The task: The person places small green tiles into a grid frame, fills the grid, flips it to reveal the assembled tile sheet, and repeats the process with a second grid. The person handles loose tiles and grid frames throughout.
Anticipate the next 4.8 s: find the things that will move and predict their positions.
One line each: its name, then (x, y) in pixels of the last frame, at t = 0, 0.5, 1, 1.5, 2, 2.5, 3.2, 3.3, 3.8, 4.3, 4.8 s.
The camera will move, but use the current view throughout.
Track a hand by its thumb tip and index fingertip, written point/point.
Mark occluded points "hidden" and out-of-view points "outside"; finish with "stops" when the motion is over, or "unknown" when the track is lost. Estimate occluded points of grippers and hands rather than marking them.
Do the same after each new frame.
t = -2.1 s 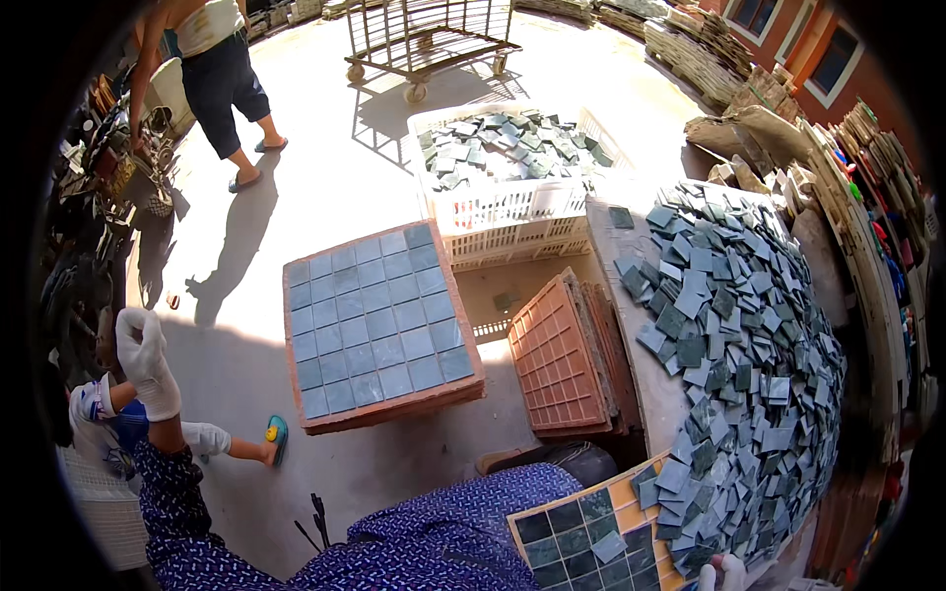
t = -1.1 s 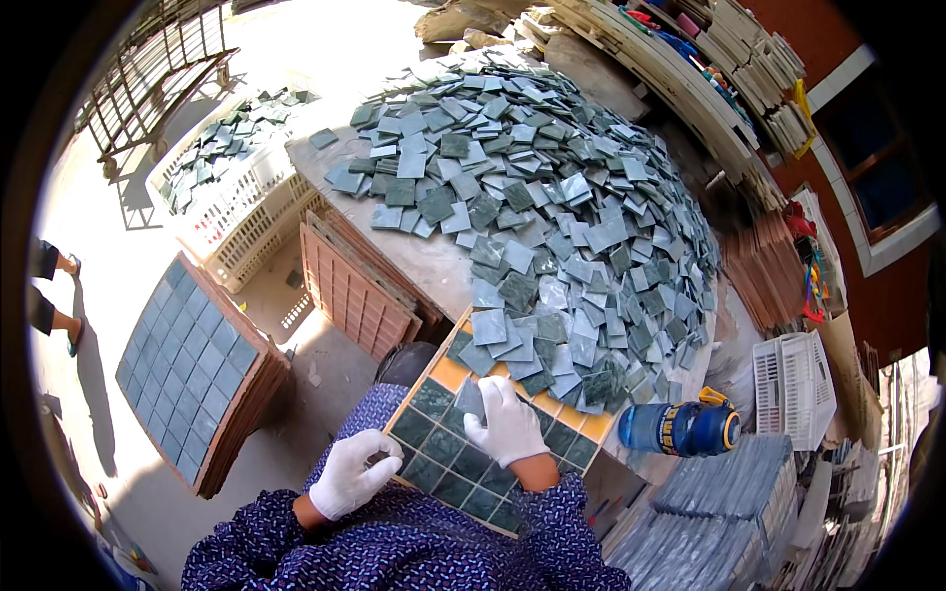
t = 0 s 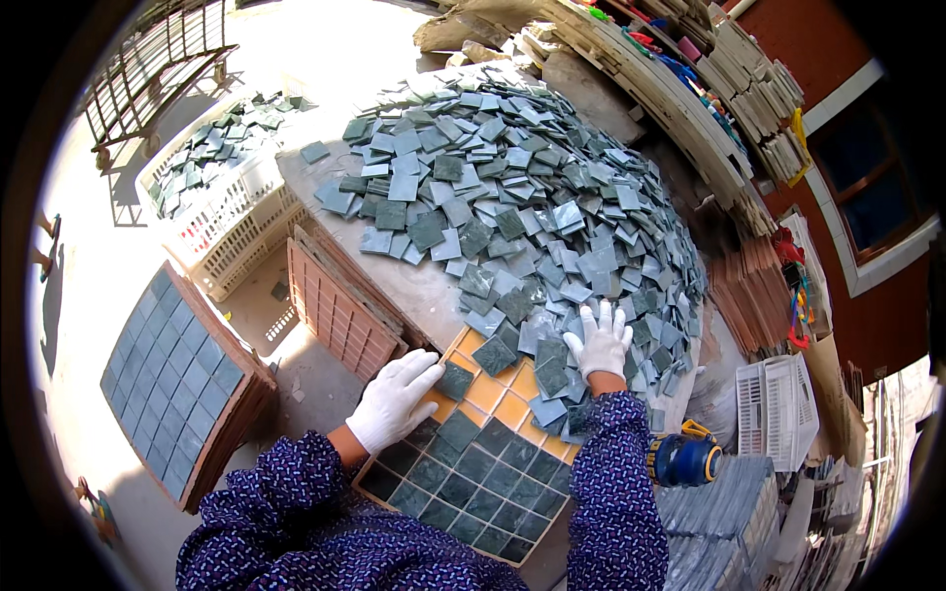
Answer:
small green tile: (454, 381) (442, 390) (443, 401) stops
small green tile: (495, 356) (488, 370) (483, 390) stops
small green tile: hidden hidden hidden hidden hidden hidden hidden hidden hidden (510, 340) (516, 414)
left hand: (429, 407)/(442, 367) (428, 405)/(447, 370) (422, 410)/(440, 383) (374, 420)/(381, 401) (262, 537)/(265, 526) (258, 520)/(261, 517) (466, 473)/(474, 423) (459, 478)/(464, 427) (437, 430)/(441, 381) (423, 393)/(417, 345) (448, 424)/(454, 376)
right hand: (561, 334)/(576, 308) (497, 362)/(502, 355) (479, 403)/(489, 384) (450, 438)/(475, 403) (469, 422)/(484, 396) (502, 439)/(517, 416) (538, 384)/(564, 363) (532, 383)/(558, 360) (477, 386)/(487, 361) (494, 357)/(522, 322) (501, 427)/(531, 395)

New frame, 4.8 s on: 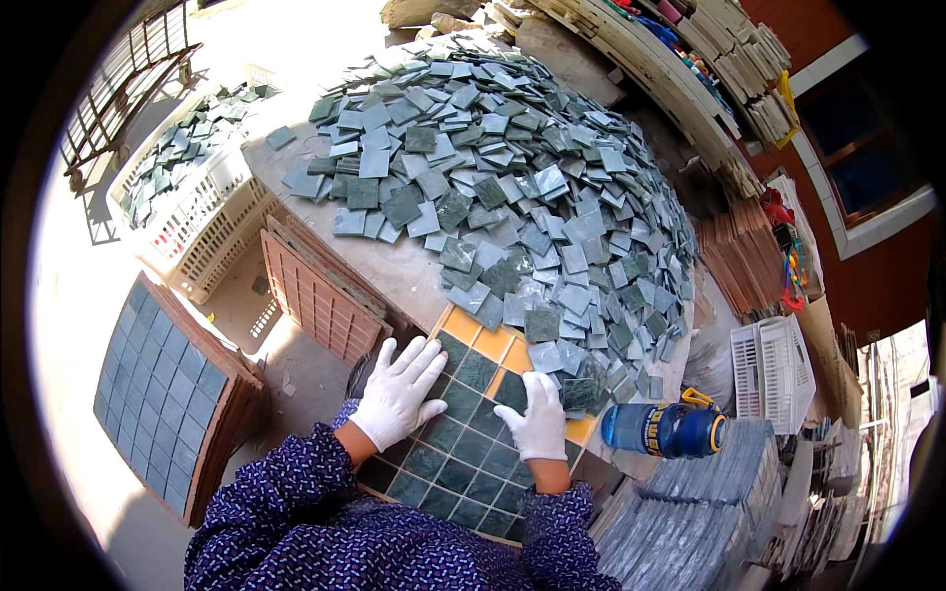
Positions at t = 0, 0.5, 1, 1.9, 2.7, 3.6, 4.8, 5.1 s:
blue water bottle: (662, 430) (662, 430) (662, 430) (662, 430) (662, 430) (665, 424) (703, 435) (699, 403)
small green tile: hidden (547, 355) (547, 355) (537, 325) (513, 362) (531, 397) (518, 391) (520, 390)
small green tile: hidden hidden hidden (551, 382) (528, 390) (548, 410) stops
left hand: (442, 407)/(444, 357) (482, 425)/(502, 385) (481, 399)/(507, 370) (513, 320)/(508, 317) (492, 371)/(507, 339) (510, 411)/(525, 381) (497, 403)/(511, 371) (500, 401)/(513, 369)
right hand: (497, 406)/(527, 371) (510, 410)/(540, 379) (550, 366)/(583, 330) (534, 395)/(545, 385) (519, 405)/(536, 379) (562, 398)/(599, 381) (666, 424)/(700, 435) (656, 397)/(690, 403)

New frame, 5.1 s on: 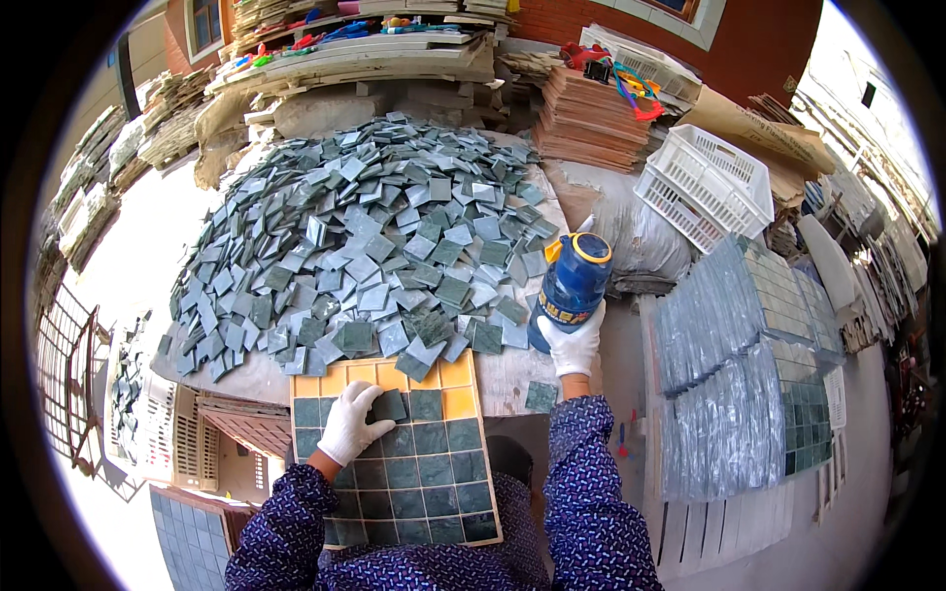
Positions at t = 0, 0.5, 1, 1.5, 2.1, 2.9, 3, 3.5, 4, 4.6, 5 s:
small green tile: (389, 406) (382, 409) (432, 408) (462, 400) (460, 404) (460, 404) (460, 404) (460, 404) hidden hidden hidden
small green tile: hidden hidden hidden hidden (422, 349) (452, 375) stops
left hand: (391, 424)/(380, 393) (386, 424)/(375, 391) (434, 430)/(424, 399) (448, 409)/(440, 378) (432, 382)/(412, 342) (418, 396)/(415, 363) (418, 394)/(417, 363) (424, 389)/(428, 364) (468, 422)/(460, 380) (408, 465)/(391, 424) (387, 441)/(364, 399)
right hand: (541, 318)/(591, 293) (434, 417)/(437, 387) (476, 399)/(476, 376) (479, 411)/(482, 381) (441, 367)/(434, 330) (480, 382)/(476, 370) (480, 383)/(477, 371) (478, 374)/(474, 356) (469, 355)/(474, 337) (437, 344)/(430, 335) (416, 381)/(411, 362)

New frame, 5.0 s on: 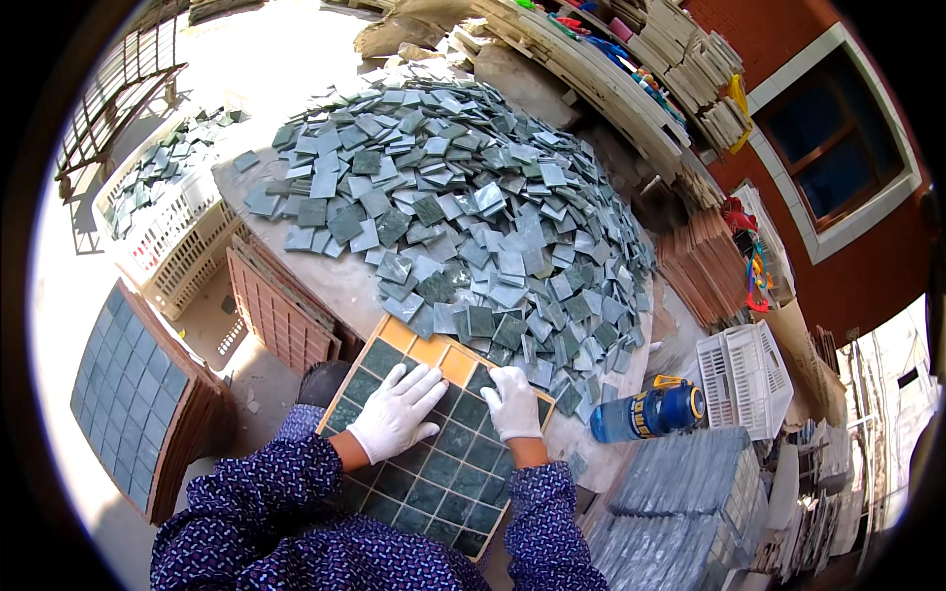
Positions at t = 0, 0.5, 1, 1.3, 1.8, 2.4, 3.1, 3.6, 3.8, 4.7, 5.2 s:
left hand: (435, 427)/(445, 381) (462, 344)/(469, 314) (421, 373)/(430, 356) (423, 365)/(430, 346) (423, 322)/(433, 299) (404, 360)/(406, 320) (416, 381)/(415, 328) (356, 437)/(363, 391) (338, 470)/(340, 422) (462, 409)/(472, 359) (390, 398)/(396, 371)
right hand: (486, 390)/(492, 372) (505, 348)/(527, 316) (457, 386)/(473, 359) (458, 373)/(472, 342) (465, 340)/(489, 306) (432, 372)/(444, 350) (461, 325)/(492, 285) (418, 390)/(451, 354) (489, 431)/(527, 404) (505, 400)/(518, 384) (526, 379)/(554, 369)

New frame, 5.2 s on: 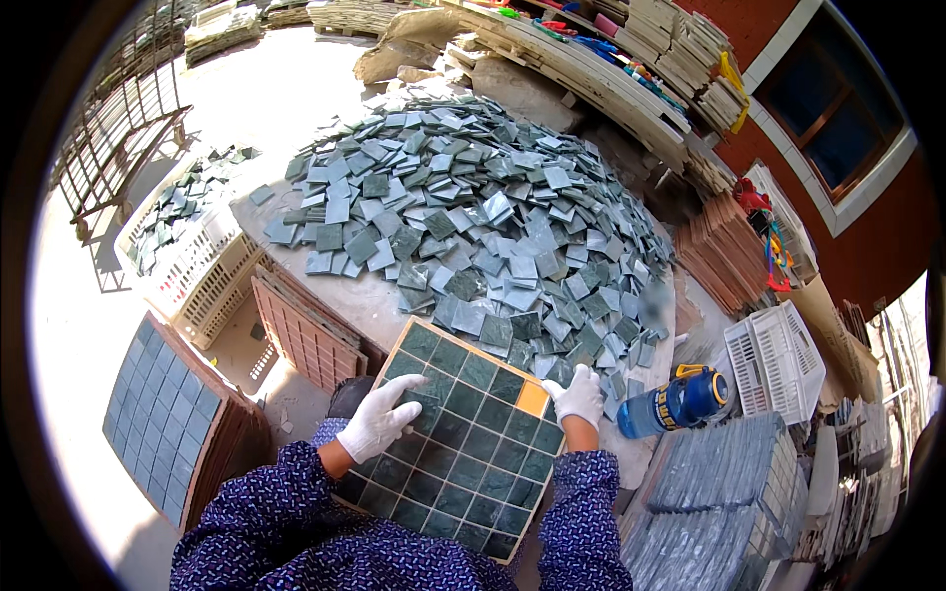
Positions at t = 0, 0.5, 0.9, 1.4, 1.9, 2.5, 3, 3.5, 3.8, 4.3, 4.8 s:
orange-brown grid tray: (303, 337) (303, 337) (303, 337) (303, 337) (303, 337) (303, 337) (303, 337) (303, 337) (303, 337) (304, 336) (261, 327)
small green tile: hidden hidden (554, 390) (555, 409) stops
left hand: (419, 408)/(424, 382) (178, 227)/(190, 227) (267, 335)/(279, 326) (381, 433)/(387, 410) (401, 468)/(414, 439) (366, 417)/(365, 394) (377, 443)/(370, 397) (313, 399)/(299, 375) (336, 348)/(322, 350) (340, 335)/(327, 344) (311, 363)/(309, 364)
right hand: (554, 384)/(582, 373) (559, 389)/(574, 364) (549, 405)/(568, 374) (536, 412)/(553, 384) (450, 438)/(476, 396) (499, 529)/(510, 523) (405, 518)/(429, 480) (549, 539)/(572, 524) (548, 548)/(554, 537) (581, 532)/(586, 524) (582, 537)/(588, 527)

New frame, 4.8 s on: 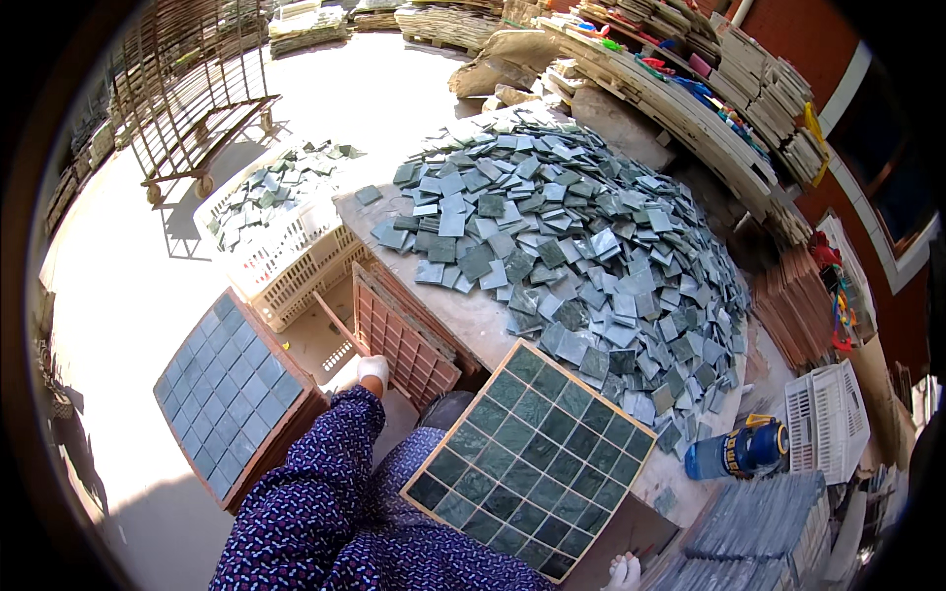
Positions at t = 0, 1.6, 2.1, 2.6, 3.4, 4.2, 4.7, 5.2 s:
orange-brown grid tray: (343, 325) (538, 465) (536, 477) (481, 568) (463, 393) (472, 394) (457, 396) (453, 411)
left hand: (387, 366)/(384, 367) (447, 415)/(441, 415) (473, 421)/(477, 413) (463, 419)/(480, 402) (429, 503)/(437, 439) (425, 487)/(416, 429) (420, 494)/(408, 443) (362, 447)/(387, 424)
right hand: (626, 564)/(632, 557) (577, 520)/(580, 523) (589, 518)/(587, 506) (632, 496)/(640, 483) (516, 573)/(562, 551) (606, 422)/(628, 408) (578, 475)/(610, 456) (576, 556)/(598, 529)

